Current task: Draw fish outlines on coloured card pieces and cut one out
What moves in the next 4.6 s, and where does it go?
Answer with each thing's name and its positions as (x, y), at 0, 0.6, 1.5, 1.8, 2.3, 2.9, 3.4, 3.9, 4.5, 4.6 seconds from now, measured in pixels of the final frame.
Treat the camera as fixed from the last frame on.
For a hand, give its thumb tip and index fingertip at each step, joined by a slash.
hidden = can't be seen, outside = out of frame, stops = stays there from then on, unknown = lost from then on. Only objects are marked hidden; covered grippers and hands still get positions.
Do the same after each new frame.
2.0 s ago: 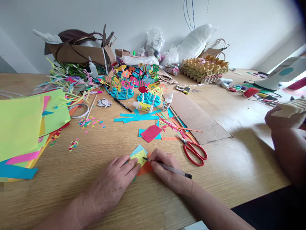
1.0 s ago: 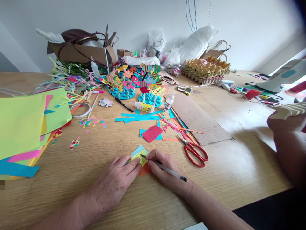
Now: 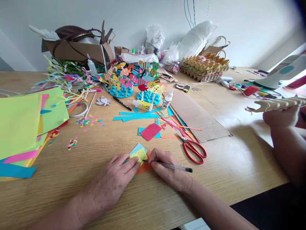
right hand: (156, 164)/(154, 166) (149, 159)/(147, 162) (155, 163)/(153, 165) (154, 163)/(153, 166) (154, 163)/(152, 166) (150, 161)/(148, 163) (150, 162)/(148, 163) (156, 162)/(154, 164) (153, 162)/(150, 163) (153, 162)/(151, 163)

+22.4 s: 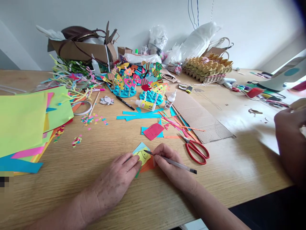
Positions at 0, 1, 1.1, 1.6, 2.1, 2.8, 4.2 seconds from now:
clear ballpoint pen with black ends: (171, 162) (168, 177) (168, 177) (168, 178) (171, 177) (173, 176) (168, 177)
left hand: (133, 168)/(142, 165) (128, 166)/(139, 169) (128, 166)/(140, 168) (132, 167)/(139, 172) stops
right hand: (156, 157)/(155, 158) (155, 171)/(153, 174) (154, 171)/(152, 173) (155, 172)/(153, 175) (158, 171)/(156, 174) (158, 171)/(157, 174) (154, 171)/(153, 174)

